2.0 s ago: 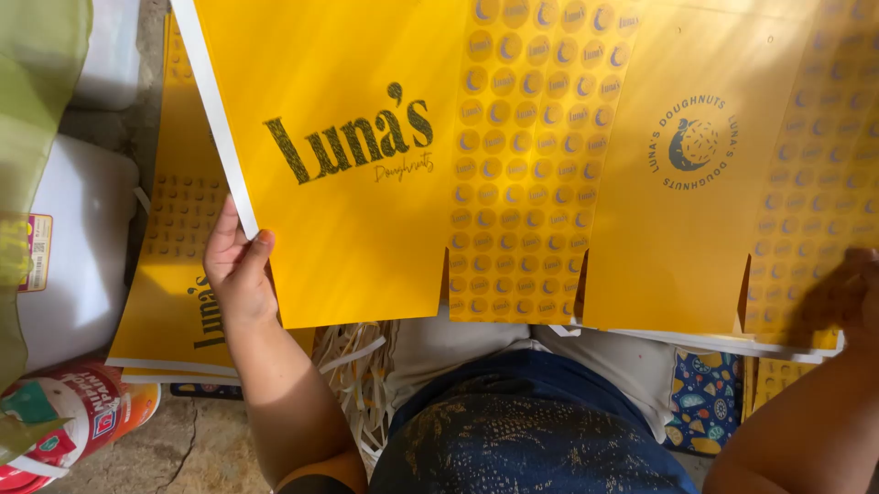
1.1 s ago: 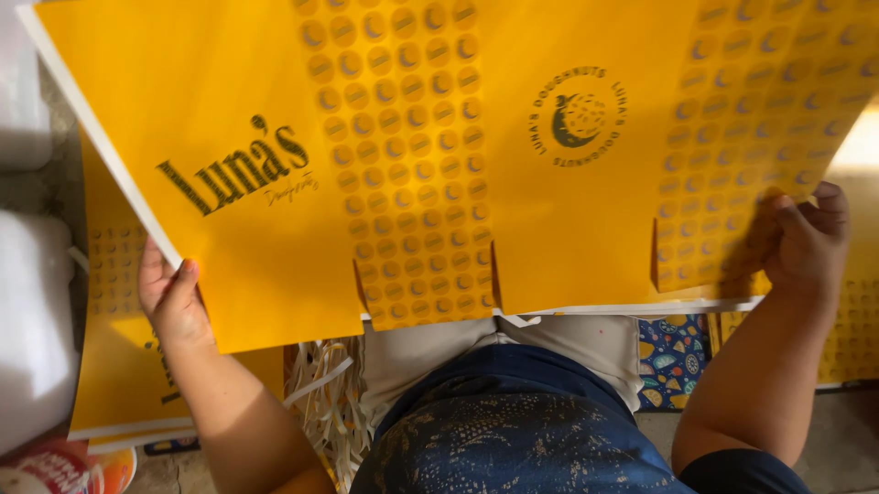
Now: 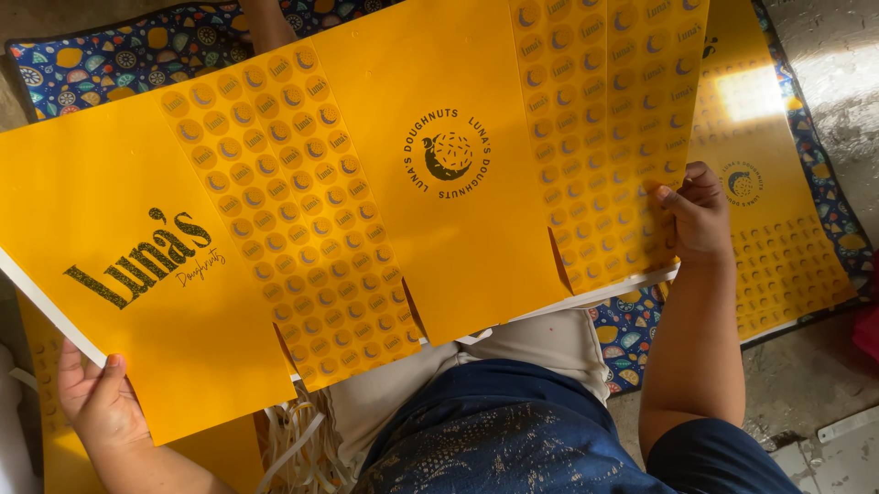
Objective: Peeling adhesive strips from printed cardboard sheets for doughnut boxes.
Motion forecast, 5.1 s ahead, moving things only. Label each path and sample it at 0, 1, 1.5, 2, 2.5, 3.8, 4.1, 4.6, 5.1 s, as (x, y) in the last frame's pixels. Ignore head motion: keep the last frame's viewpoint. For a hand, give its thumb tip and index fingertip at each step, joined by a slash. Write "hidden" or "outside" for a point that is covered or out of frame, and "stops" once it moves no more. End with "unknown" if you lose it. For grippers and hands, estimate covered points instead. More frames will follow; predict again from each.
yellow printed cardboard sheet: (368, 195) (347, 200) (346, 221) (340, 215) (358, 210) (369, 205) (374, 198) (371, 195) (362, 189)
left hand: (121, 359)/(72, 336) (115, 375)/(66, 337) (93, 344)/(37, 297) (115, 359)/(62, 307) (105, 339)/(67, 333) (391, 94)/(366, 49) (364, 61)/(344, 102) (349, 65)/(325, 110) (360, 31)/(341, 72)
right hand: (660, 189)/(680, 183) (658, 197)/(674, 194) (644, 203)/(662, 187) (640, 203)/(657, 186) (620, 213)/(644, 210) (591, 103)/(609, 72) (602, 99)/(611, 60) (618, 110)/(640, 68) (617, 174)/(598, 133)

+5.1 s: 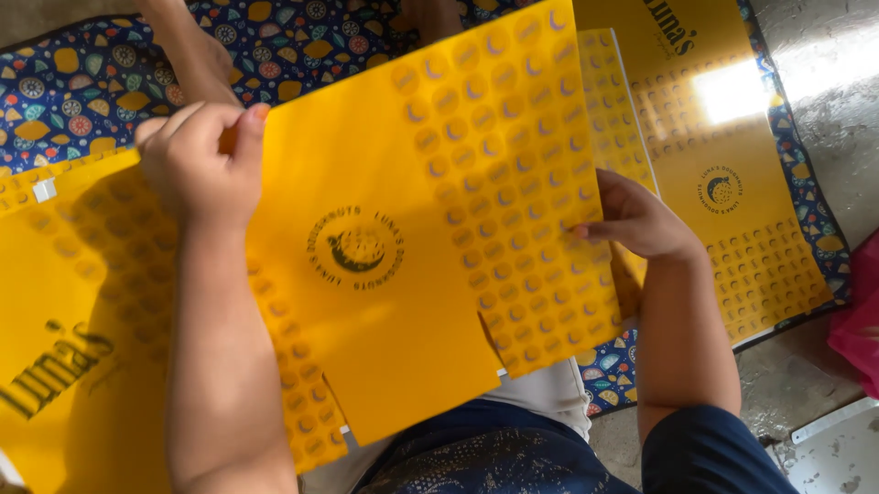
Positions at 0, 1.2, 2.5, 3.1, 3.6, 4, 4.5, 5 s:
yellow printed cardboard sheet: (282, 281) (327, 247) (352, 236) (331, 225) (330, 243) (332, 236) (321, 228) (307, 231)
left hand: (257, 99)/(244, 143) (16, 433)/outside (26, 426)/(22, 432) (4, 412)/outside (80, 408)/(52, 388) (84, 410)/(39, 386) (60, 413)/outside (52, 421)/outside
right hand: (580, 233)/(559, 182) (617, 196)/(629, 181) (619, 195)/(614, 177) (642, 228)/(640, 211) (625, 234)/(629, 199) (526, 269)/(556, 207) (567, 238)/(569, 215) (611, 215)/(623, 185)

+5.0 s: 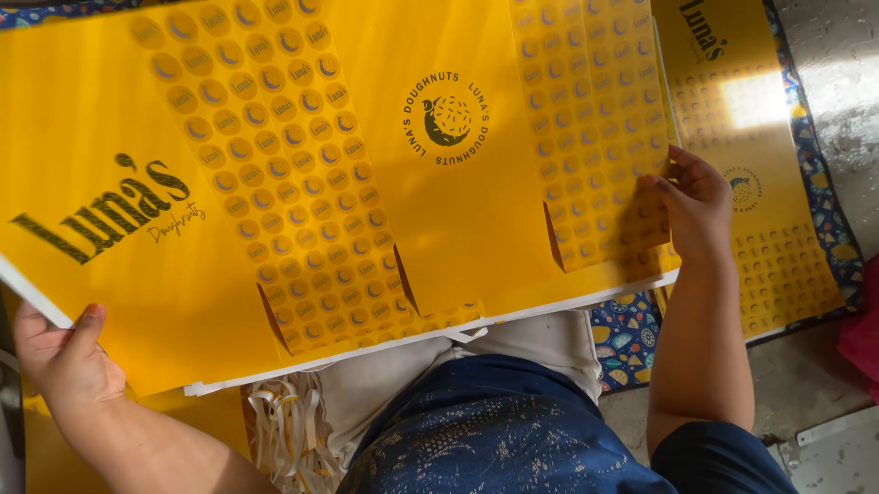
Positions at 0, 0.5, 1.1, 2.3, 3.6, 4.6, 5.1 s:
yellow printed cardboard sheet: (360, 165) (371, 184) (498, 67) (783, 102) (446, 6) stops
yellow printed cardboard sheet: hidden hidden (374, 281) (374, 281) (374, 281) (424, 199) (448, 196)
left hand: (102, 306)/(51, 279) (129, 365)/(120, 360) (121, 88)/(126, 75) outside outside (170, 216)/(130, 195) (144, 160)/(110, 138)
right hand: (650, 177)/(663, 151) (653, 212)/(666, 178) (741, 232)/(785, 209) (733, 287)/(758, 300) (719, 288)/(759, 304) (621, 172)/(652, 150) (519, 157)/(523, 101)

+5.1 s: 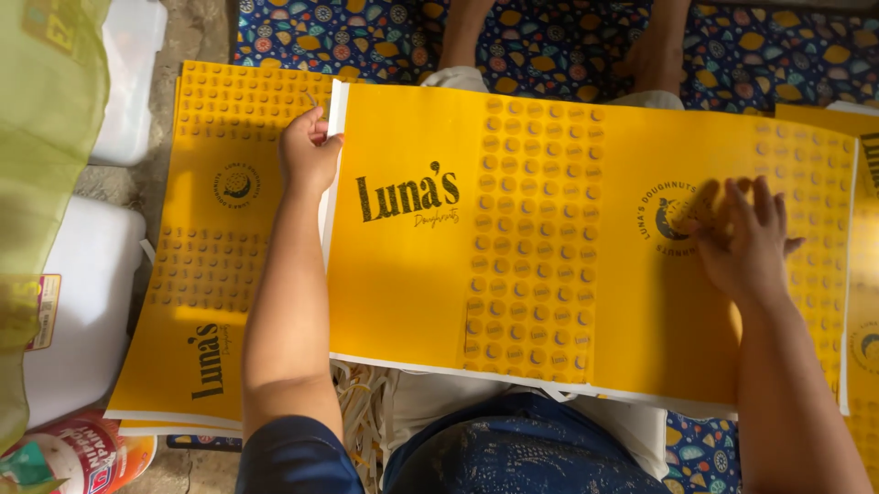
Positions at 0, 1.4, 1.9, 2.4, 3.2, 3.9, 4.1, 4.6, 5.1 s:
yellow printed cardboard sheet: (584, 244) (584, 234) (575, 228) (575, 225) (576, 226) (576, 224) (572, 222) (577, 226) (583, 229)
left hand: (340, 135)/(320, 109) (333, 116)/(317, 92) (327, 89)/(324, 83) (336, 93)/(333, 92) (335, 96)/(333, 94) (334, 102)/(333, 95) (332, 96)/(313, 70) (312, 99)/(311, 100) (348, 130)/(328, 127)
right hand: (701, 233)/(728, 182) (371, 110)/(377, 70) (369, 103)/(365, 56) (367, 116)/(352, 69) (364, 124)/(350, 81) (341, 104)/(358, 91) (338, 87)/(350, 83) (354, 100)/(357, 66) (373, 116)/(385, 74)

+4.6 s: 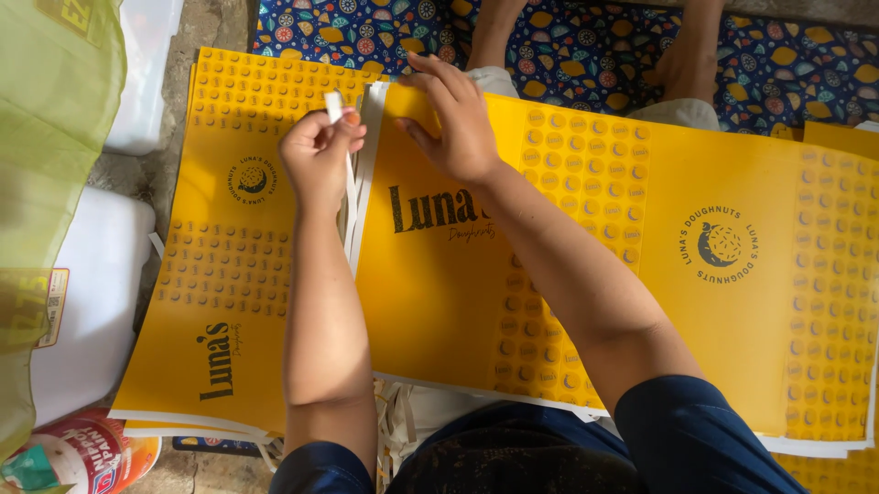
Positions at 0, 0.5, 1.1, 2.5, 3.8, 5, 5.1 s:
long white and yellow edge strip: (350, 206) hidden hidden (377, 135) (381, 109) (351, 213) (350, 215)
left hand: (355, 115)/(353, 115) (383, 143)/(364, 139) (376, 149)/(355, 145) (368, 124)/(343, 139) (375, 131)/(345, 136) (363, 164)/(343, 145) (370, 188)/(361, 172)
right hand: (399, 117)/(406, 83) (411, 130)/(426, 87) (383, 136)/(402, 97) (398, 131)/(403, 96) (390, 118)/(411, 77) (418, 106)/(432, 101) (415, 102)/(431, 85)

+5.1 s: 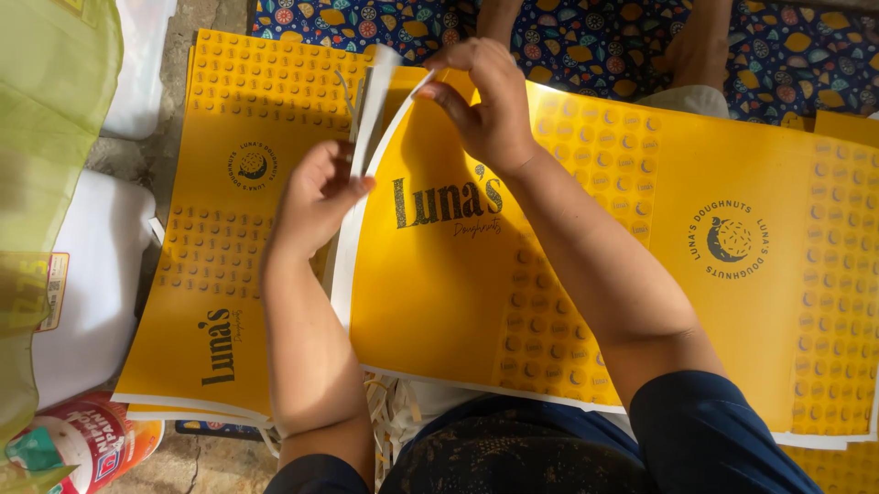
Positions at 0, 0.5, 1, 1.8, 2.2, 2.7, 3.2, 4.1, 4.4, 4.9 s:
yellow printed cardboard sheet: (628, 247) (628, 234) (628, 234) (628, 234) (628, 234) (628, 234) (628, 234) (628, 234) (625, 221) (656, 221)
long white and yellow edge strip: (350, 206) (339, 318) (354, 331) (362, 442) (389, 448) outside (489, 452) (608, 434) (518, 425) (449, 400)
left hand: (371, 179)/(362, 162) (352, 246)/(354, 243) (371, 343)/(366, 331) outside/(439, 384) (532, 389)/(560, 368) (562, 408)/(560, 297) (566, 397)/(570, 307) (576, 363)/(582, 320) (587, 337)/(571, 347) (618, 338)/(609, 340)
right hand: (416, 90)/(433, 73) (396, 241)/(394, 180) (406, 237)/(403, 180) (487, 291)/(466, 257) (578, 409)/(578, 370) (717, 386)/(686, 370) (690, 397)/(670, 398) (798, 414)/(754, 393) (673, 375)/(688, 346) (690, 340)/(679, 313)

